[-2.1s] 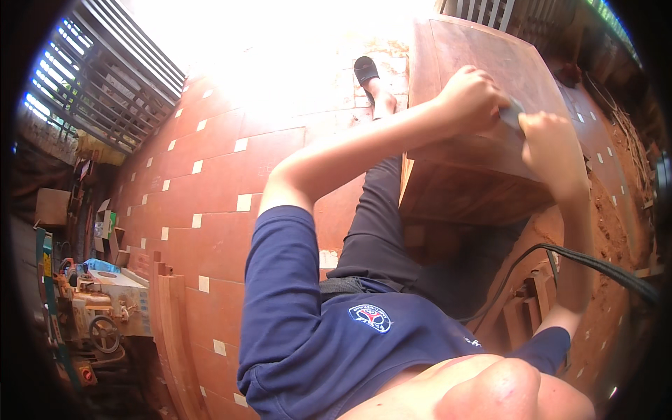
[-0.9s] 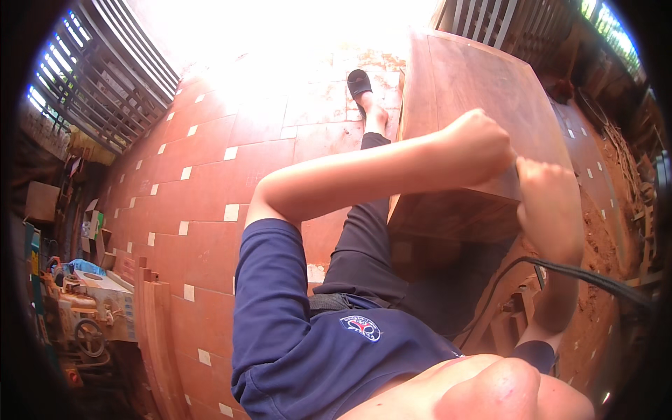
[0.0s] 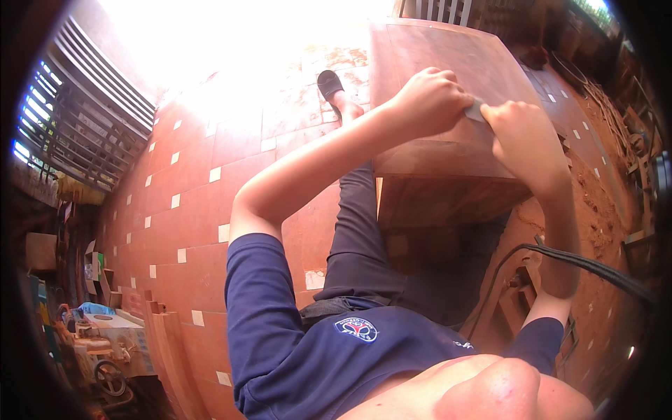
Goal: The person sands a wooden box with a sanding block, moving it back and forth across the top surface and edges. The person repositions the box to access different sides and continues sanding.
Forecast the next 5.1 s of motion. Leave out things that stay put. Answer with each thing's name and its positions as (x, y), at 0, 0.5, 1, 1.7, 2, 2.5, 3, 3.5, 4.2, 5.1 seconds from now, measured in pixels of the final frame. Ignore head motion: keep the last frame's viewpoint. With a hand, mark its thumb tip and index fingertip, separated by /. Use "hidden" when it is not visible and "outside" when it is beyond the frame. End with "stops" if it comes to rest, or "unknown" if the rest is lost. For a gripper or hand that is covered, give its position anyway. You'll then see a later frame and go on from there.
flat rectangular metal scraper: (476, 110) (468, 128) (456, 77) (444, 90) (441, 54) (484, 79) (446, 54) (471, 50) (489, 95) (483, 62)
left hand: (448, 108)/(465, 102) (442, 125)/(462, 117) (436, 74)/(448, 69) (425, 88)/(446, 79) (393, 45)/(391, 32) (388, 50)/(382, 35) (381, 43)/(368, 26) (380, 38)/(371, 36) (380, 33)/(372, 32) (395, 25)/(375, 10)
right hand: (498, 126)/(492, 123) (492, 152)/(490, 150) (484, 93)/(477, 89) (472, 101)/(463, 95) (458, 69)/(456, 69) (494, 69)/(487, 63) (471, 66)/(455, 57) (497, 38)/(489, 31) (500, 53)/(488, 49) (501, 46)/(493, 30)

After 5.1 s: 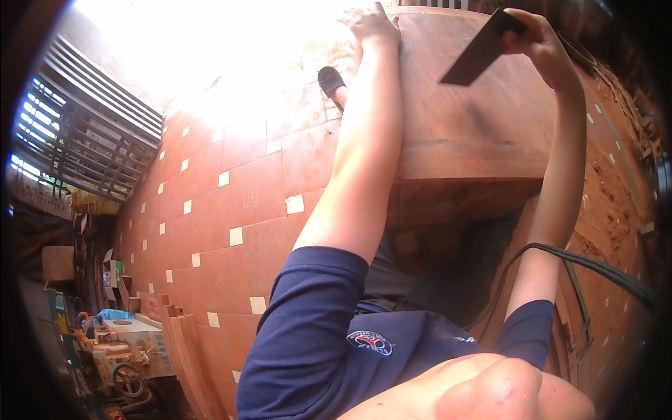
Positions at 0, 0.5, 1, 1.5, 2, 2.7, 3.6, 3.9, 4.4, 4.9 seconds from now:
flat rectangular metal scraper: (482, 49) (447, 37) (464, 33) (454, 39) (450, 33) (466, 55) (459, 40) (489, 28) (452, 62) (476, 35)
left hand: (389, 17)/(367, 3) (389, 13)/(363, 5) (400, 13)/(373, 3) (421, 22)/(407, 6) (422, 23)/(409, 9) (371, 18)/(371, 13) (370, 25)/(372, 25) (371, 24)/(376, 19) (366, 20)/(370, 19) (381, 16)/(376, 23)
right hand: (500, 30)/(489, 13) (464, 49)/(440, 36) (471, 7)/(464, 13) (469, 43)/(455, 34) (470, 30)/(462, 24) (483, 27)/(477, 34) (474, 32)/(470, 29) (499, 35)/(489, 26) (462, 56)/(450, 44) (490, 46)/(472, 30)

